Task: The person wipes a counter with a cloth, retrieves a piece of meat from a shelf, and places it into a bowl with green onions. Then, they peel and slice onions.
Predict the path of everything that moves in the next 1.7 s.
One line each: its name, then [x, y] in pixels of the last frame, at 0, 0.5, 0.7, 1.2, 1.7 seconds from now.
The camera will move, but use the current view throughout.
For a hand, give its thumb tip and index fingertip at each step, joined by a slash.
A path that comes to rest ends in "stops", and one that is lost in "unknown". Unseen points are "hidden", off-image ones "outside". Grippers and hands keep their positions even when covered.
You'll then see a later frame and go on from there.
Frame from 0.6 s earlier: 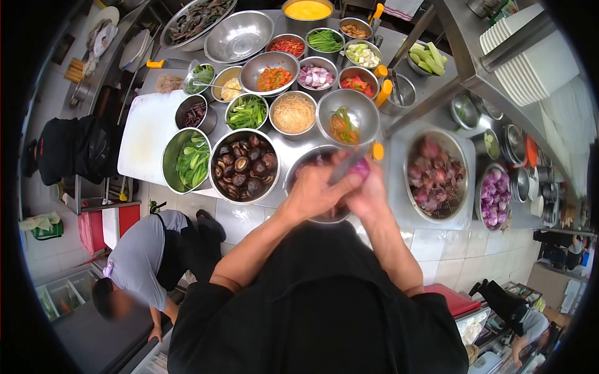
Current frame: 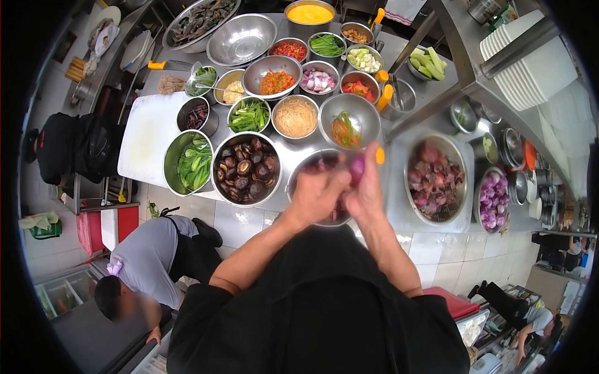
small steel knife: [338, 171] [323, 177] [319, 176] [335, 176] [334, 172]
left hand: [349, 177]/[348, 185] [328, 186]/[308, 196] [320, 193]/[303, 192] [351, 187]/[344, 190] [346, 174]/[339, 195]
right hand: [382, 142]/[350, 150] [383, 150]/[363, 152] [378, 151]/[357, 156] [364, 153]/[343, 158] [370, 150]/[346, 156]

